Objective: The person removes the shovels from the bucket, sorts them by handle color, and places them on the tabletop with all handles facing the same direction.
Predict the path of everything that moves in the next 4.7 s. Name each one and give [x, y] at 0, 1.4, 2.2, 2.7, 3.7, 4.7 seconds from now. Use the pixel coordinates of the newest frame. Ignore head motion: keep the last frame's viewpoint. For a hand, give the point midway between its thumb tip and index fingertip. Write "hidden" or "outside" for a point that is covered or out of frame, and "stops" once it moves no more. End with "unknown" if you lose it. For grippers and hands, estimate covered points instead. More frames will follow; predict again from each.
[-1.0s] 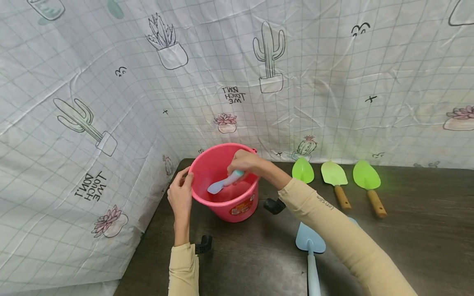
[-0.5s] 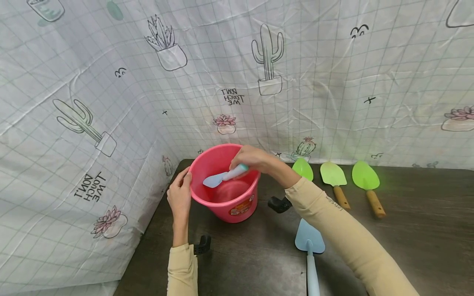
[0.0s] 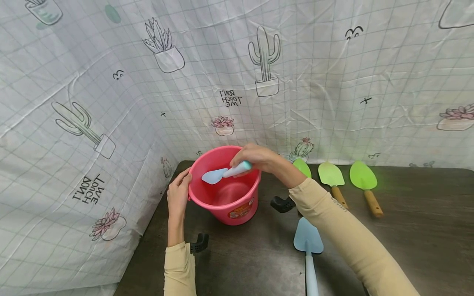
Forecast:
light blue shovel: [227, 173] [231, 161] [238, 157] [240, 157] [260, 153] [283, 149]
right hand: [238, 164] [246, 157] [255, 156] [256, 160] [273, 157] [293, 152]

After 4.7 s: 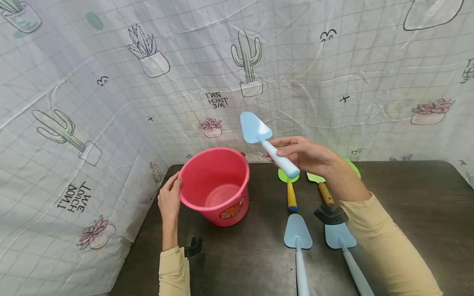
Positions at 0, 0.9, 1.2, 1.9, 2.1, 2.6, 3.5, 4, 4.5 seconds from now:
light blue shovel: [268, 147] [292, 157] [296, 160] [308, 167] [314, 170] [330, 176] [361, 200] [380, 218] [399, 236]
right hand: [279, 150] [302, 161] [307, 164] [319, 170] [325, 173] [342, 180] [375, 203] [392, 218] [411, 238]

